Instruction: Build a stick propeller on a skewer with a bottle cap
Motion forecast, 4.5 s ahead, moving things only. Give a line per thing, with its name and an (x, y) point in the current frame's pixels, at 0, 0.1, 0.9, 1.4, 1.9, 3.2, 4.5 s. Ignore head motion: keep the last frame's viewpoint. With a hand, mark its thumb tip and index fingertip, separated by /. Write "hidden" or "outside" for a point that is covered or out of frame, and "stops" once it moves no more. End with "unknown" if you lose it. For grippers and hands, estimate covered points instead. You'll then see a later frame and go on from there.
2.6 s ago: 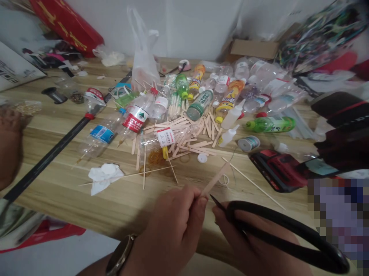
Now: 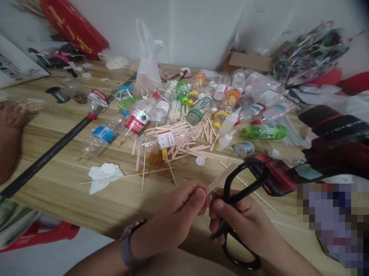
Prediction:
black scissors: (232, 211) (234, 209) (234, 228) (219, 220) (217, 221) (225, 202) (205, 222)
wooden popsicle stick: (218, 181) (219, 182) (204, 175) (205, 177) (205, 180) (200, 176) (189, 191)
left hand: (204, 186)/(202, 209) (205, 186)/(204, 209) (196, 186)/(201, 195) (198, 193)/(203, 197) (198, 195)/(202, 203) (191, 185)/(194, 189) (174, 196)/(183, 198)
right hand: (211, 201)/(209, 218) (212, 201)/(208, 216) (221, 200)/(216, 210) (228, 196)/(218, 204) (237, 200)/(222, 205) (201, 189)/(208, 206) (181, 231)/(182, 215)

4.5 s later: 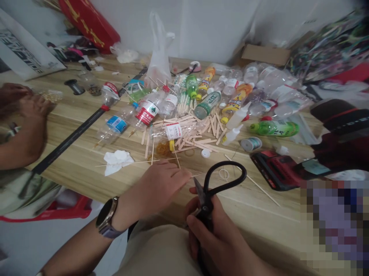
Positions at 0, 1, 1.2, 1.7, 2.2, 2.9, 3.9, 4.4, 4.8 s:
black scissors: (209, 203) (213, 206) (212, 209) (221, 212) (238, 192) (231, 193) (233, 206) (234, 208) (240, 194)
wooden popsicle stick: (195, 176) (206, 172) (206, 174) (202, 172) (200, 161) (228, 180) (208, 163) (207, 166) (212, 164)
left hand: (181, 180)/(189, 183) (188, 176)/(195, 178) (186, 178)/(193, 180) (182, 178)/(187, 176) (187, 171)/(192, 165) (206, 173)/(193, 193) (195, 171)/(201, 177) (197, 172)/(203, 176) (196, 178)/(205, 169)
right hand: (187, 208)/(188, 197) (244, 166)/(232, 159) (243, 166)/(230, 165) (236, 211)/(229, 202) (209, 187)/(197, 182) (218, 190)/(205, 209) (221, 195)/(214, 180) (222, 196)/(215, 180) (218, 185)/(217, 210)

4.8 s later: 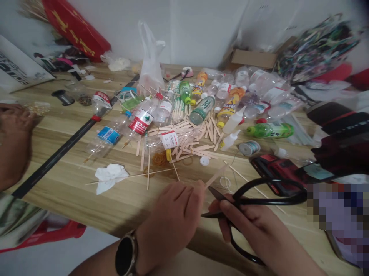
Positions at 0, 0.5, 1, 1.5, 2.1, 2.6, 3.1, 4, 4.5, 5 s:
black scissors: (245, 209) (239, 227) (259, 222) (258, 217) (266, 209) stops
wooden popsicle stick: (212, 179) (211, 177) (197, 167) (197, 174) (242, 203) (248, 201) (263, 212) (231, 189) (215, 188) (215, 189)
bamboo skewer with a popsicle stick blade: (138, 175) (138, 175) (138, 175) (138, 175) (138, 176) (171, 186) (207, 210) (208, 214) (212, 210) (211, 210)
left hand: (196, 197)/(205, 184) (191, 196)/(202, 182) (188, 180)/(194, 169) (189, 185)/(187, 197) (176, 179)/(177, 180) (180, 179)/(182, 182) (208, 206)/(213, 218) (204, 207)/(211, 222) (208, 204)/(215, 217) (207, 205)/(213, 217)
right hand: (220, 202)/(222, 230) (220, 201)/(212, 190) (225, 213)/(219, 223) (266, 211)/(249, 189) (234, 203)/(221, 208) (237, 206)/(225, 205) (225, 216)/(209, 197) (231, 203)/(213, 194) (225, 207)/(211, 207) (220, 209)/(218, 233)

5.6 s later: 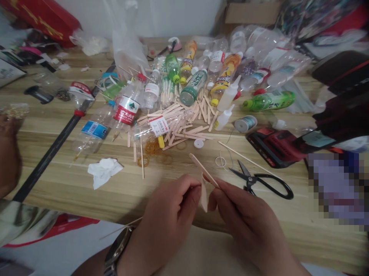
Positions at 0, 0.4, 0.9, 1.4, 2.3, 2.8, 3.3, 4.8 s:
wooden popsicle stick: (206, 172) (203, 175) (198, 178) (198, 182) (198, 180) (198, 179) (198, 178) (208, 208)
bamboo skewer with a popsicle stick blade: (201, 193) (201, 196) (200, 202) (198, 204) (200, 205) (200, 203) (201, 202) (208, 236)
left hand: (196, 189)/(201, 202) (197, 190)/(203, 200) (195, 192)/(201, 204) (194, 195)/(201, 207) (193, 198)/(202, 208) (187, 198)/(200, 203) (192, 196)/(202, 202) (205, 229)/(210, 246)
right hand: (216, 190)/(210, 205) (219, 193)/(205, 191) (225, 202)/(203, 185) (227, 210)/(200, 184) (225, 207)/(201, 204) (221, 210)/(197, 201) (216, 203)/(197, 191) (214, 207)/(206, 229)

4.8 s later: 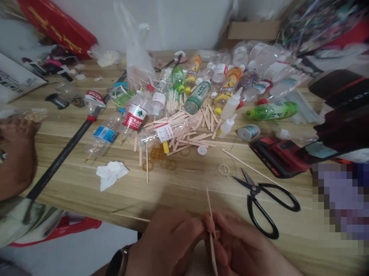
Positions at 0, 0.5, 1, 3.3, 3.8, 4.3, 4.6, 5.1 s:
wooden popsicle stick: (210, 213) (206, 211) hidden (219, 192) (227, 205) (206, 193) (194, 191) (195, 186)
bamboo skewer with a popsicle stick blade: (210, 242) (134, 223) (182, 222) hidden (165, 211) (148, 200) (143, 195) (145, 191)
white bottle cap: (202, 150) (202, 150) (202, 150) (202, 150) (202, 150) (202, 150) (202, 150) (206, 159)
left hand: (207, 234)/(212, 253) (194, 228)/(207, 247) (167, 228)/(180, 222) unknown
right hand: (217, 213)/(208, 234) (204, 214)/(204, 232) unknown

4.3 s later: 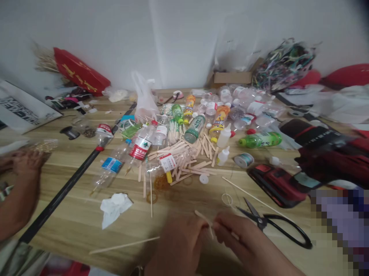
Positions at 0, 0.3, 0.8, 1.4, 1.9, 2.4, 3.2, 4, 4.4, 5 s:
wooden popsicle stick: (211, 228) (199, 226) (200, 220) (208, 231) (208, 234) (204, 235) (203, 236) (202, 223) (207, 211) (197, 220)
bamboo skewer with a popsicle stick blade: (153, 239) (147, 233) (150, 228) (154, 233) (153, 240) (149, 243) (147, 249) (149, 245) (223, 230) (213, 224)
white bottle cap: (204, 179) (203, 179) (208, 189) (221, 218) (223, 213) (211, 203) stops
small glue bottle: (224, 156) (224, 156) (224, 156) (224, 156) (224, 156) (224, 156) (224, 156) (229, 193) (240, 219) (243, 226)
left hand: (200, 230)/(209, 233) (189, 220)/(196, 224) (188, 214)/(195, 220) (197, 225)/(204, 229) (198, 229)/(204, 233) (194, 230)/(201, 234) (192, 228)/(200, 234) (193, 223)/(199, 224) (201, 216)/(206, 218) (193, 223)/(196, 227)
right hand: (214, 218)/(219, 236) (205, 184)/(198, 172) (209, 191)/(202, 185) (225, 225)/(218, 207) (223, 218)/(217, 205) (211, 218)/(206, 205) (220, 208)/(212, 197) (217, 200)/(221, 191) (240, 233)/(227, 211) (253, 232)/(244, 220)

